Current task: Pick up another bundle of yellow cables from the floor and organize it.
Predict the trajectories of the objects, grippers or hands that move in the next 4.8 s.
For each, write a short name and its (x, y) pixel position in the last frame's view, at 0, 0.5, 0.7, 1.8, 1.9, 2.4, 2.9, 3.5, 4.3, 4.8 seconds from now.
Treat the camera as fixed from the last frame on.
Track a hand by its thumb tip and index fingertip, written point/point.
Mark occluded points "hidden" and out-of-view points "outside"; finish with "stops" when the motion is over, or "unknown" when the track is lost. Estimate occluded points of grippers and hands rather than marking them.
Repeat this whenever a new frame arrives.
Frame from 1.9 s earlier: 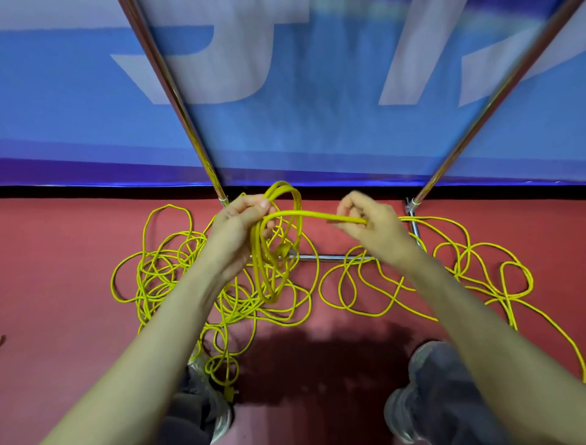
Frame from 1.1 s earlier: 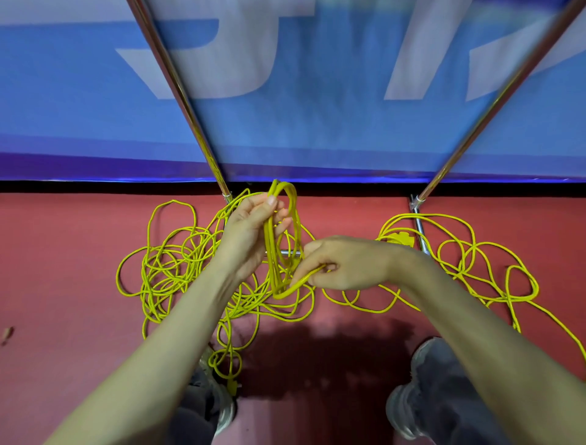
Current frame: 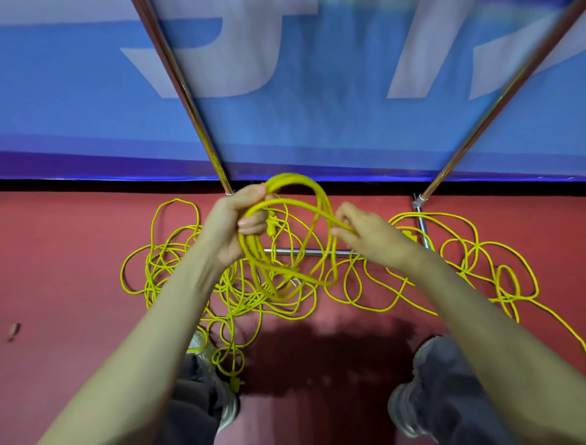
yellow extension cord: (288, 234) (271, 235) (281, 238) (317, 255) (328, 243) (374, 79) outside (243, 73) outside (118, 60)
left hand: (267, 192)/(271, 197) (264, 206)/(265, 208) (269, 201)/(275, 211) (297, 228)/(294, 215) (303, 222)/(299, 207) unknown
right hand: (330, 232)/(337, 229) (338, 197)/(329, 205) (339, 196)/(332, 194) (360, 209)/(364, 212) (381, 192)/(384, 192) unknown

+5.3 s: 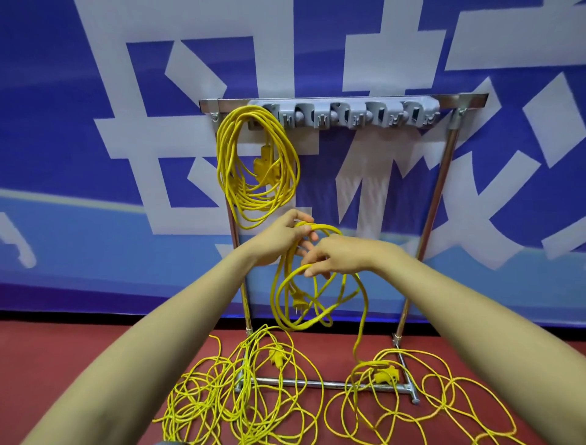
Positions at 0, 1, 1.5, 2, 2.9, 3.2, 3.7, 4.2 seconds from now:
yellow extension cord: (309, 280) (306, 283) (301, 282) (305, 272) (321, 268) (329, 275) (311, 257) (307, 253)
left hand: (307, 226)/(311, 222) (309, 238)/(312, 234) (319, 246)/(318, 239) (287, 229)/(286, 224) (302, 224)/(306, 220) (293, 238)/(298, 231) (296, 206)/(310, 196) (290, 206)/(301, 195)
right hand: (303, 272)/(302, 277) (319, 237)/(322, 238) (328, 265)/(312, 236) (346, 253)/(349, 252) (351, 246)/(350, 245) (361, 247)/(364, 248) (347, 254)/(343, 259) (367, 279)/(361, 275)

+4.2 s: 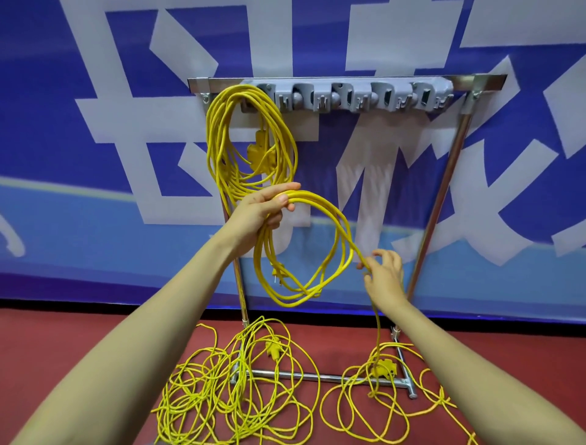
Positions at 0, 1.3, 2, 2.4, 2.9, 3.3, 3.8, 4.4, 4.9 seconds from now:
yellow extension cord: (303, 248) (271, 302) (300, 285) (299, 260) (302, 280) (289, 287) (299, 280) (301, 290) (304, 282)
left hand: (285, 198)/(297, 186) (279, 263)/(284, 259) (312, 262)/(315, 248) (293, 220)/(297, 209) (304, 256)/(307, 242) (309, 268)/(311, 254) (303, 244)/(310, 231) (312, 255)/(316, 245) (309, 238)/(313, 232)
right hand: (367, 276)/(361, 271) (347, 241)/(344, 245) (318, 243)/(321, 244) (345, 276)/(351, 287) (352, 233)/(351, 232) (341, 247)/(337, 246) (336, 251)/(340, 258) (337, 222)/(332, 222) (316, 226)/(308, 226)

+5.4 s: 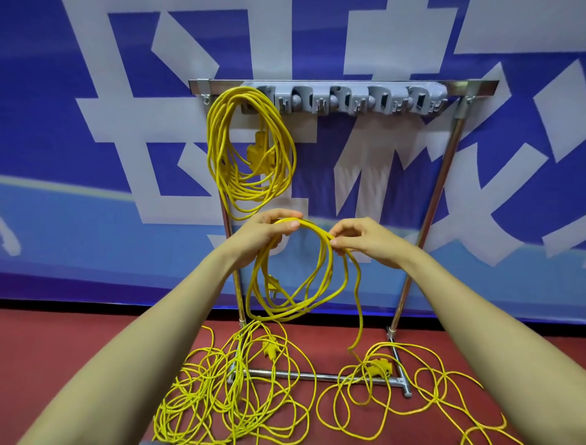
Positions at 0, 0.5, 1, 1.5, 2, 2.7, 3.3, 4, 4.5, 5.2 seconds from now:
yellow extension cord: (294, 271) (303, 278) (303, 268) (298, 265) (279, 264) (284, 293) (275, 271) (261, 273) (283, 278) (283, 267)
left hand: (298, 224)/(303, 217) (306, 229)/(312, 223) (301, 221)/(311, 214) (294, 211)/(308, 211) (271, 212)/(281, 211) (299, 247)/(303, 248) (285, 218)/(289, 215) (273, 225)/(271, 226) (294, 226)/(297, 230) (279, 208)/(285, 211)
right hand: (330, 243)/(327, 243) (319, 228)/(315, 219) (333, 242)/(326, 218) (319, 257)/(320, 234) (352, 281)/(349, 288) (304, 248)/(305, 241) (328, 257)/(331, 259) (313, 272)/(298, 278) (289, 240)/(300, 227) (313, 264)/(324, 263)

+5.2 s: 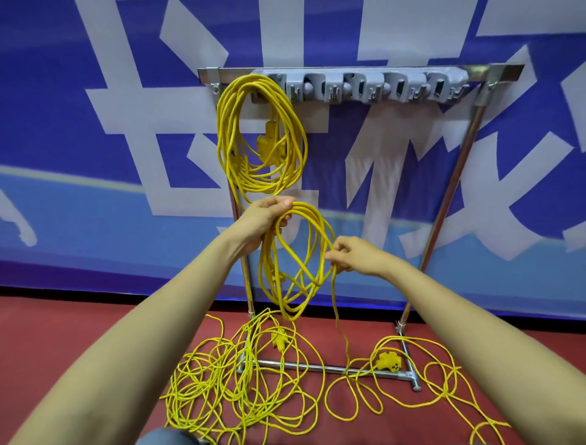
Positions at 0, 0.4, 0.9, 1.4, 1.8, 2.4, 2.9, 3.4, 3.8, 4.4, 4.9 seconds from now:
yellow extension cord: (295, 260) (292, 271) (305, 269) (293, 248) (292, 269) (304, 268) (308, 268) (301, 259) (288, 246) (287, 275) (297, 270)
left hand: (291, 200)/(297, 203) (297, 219)/(302, 222) (306, 208)/(307, 212) (288, 185)/(292, 190) (307, 213)/(307, 216) (309, 218)/(311, 213) (300, 224)/(309, 217) (294, 195)/(307, 197) (278, 183)/(288, 185) (292, 215)/(300, 219) (312, 226)/(315, 218)
right hand: (324, 257)/(336, 257) (328, 229)/(328, 231) (297, 226)/(319, 214) (343, 242)/(346, 240) (332, 224)/(329, 225) (336, 212)/(334, 209) (326, 242)/(333, 240) (345, 237)/(350, 237) (381, 273)/(383, 281) (332, 258)/(320, 262) (326, 215)/(329, 218)

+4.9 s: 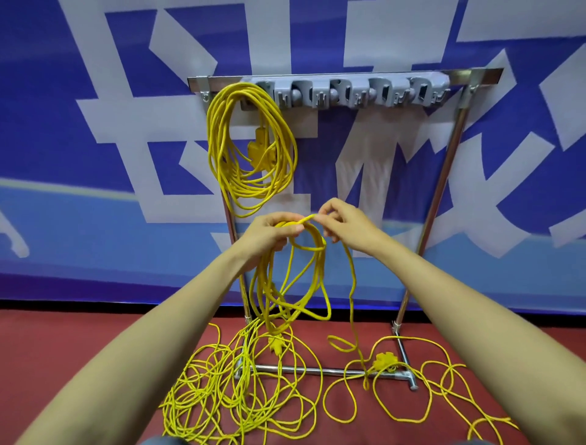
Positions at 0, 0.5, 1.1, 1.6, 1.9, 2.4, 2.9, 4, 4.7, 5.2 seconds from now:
yellow extension cord: (288, 273) (273, 279) (296, 308) (296, 295) (312, 302) (318, 297) (327, 297) (296, 272) (291, 267) (265, 266)
left hand: (302, 229)/(305, 222) (301, 246)/(293, 233) (312, 259)/(320, 257) (325, 252)/(329, 254) (330, 256)/(329, 243) (327, 245)/(332, 243) (326, 237)/(300, 227) (297, 236)/(285, 225) (296, 225)/(285, 210) (265, 228)/(253, 215)
right hand: (315, 218)/(319, 221) (346, 231)/(351, 237) (337, 224)/(336, 231) (343, 234)/(334, 233) (341, 244)/(335, 240) (329, 269)/(330, 263) (323, 255)/(336, 260) (343, 241)/(336, 244) (334, 279)/(338, 275) (355, 223)/(362, 229)

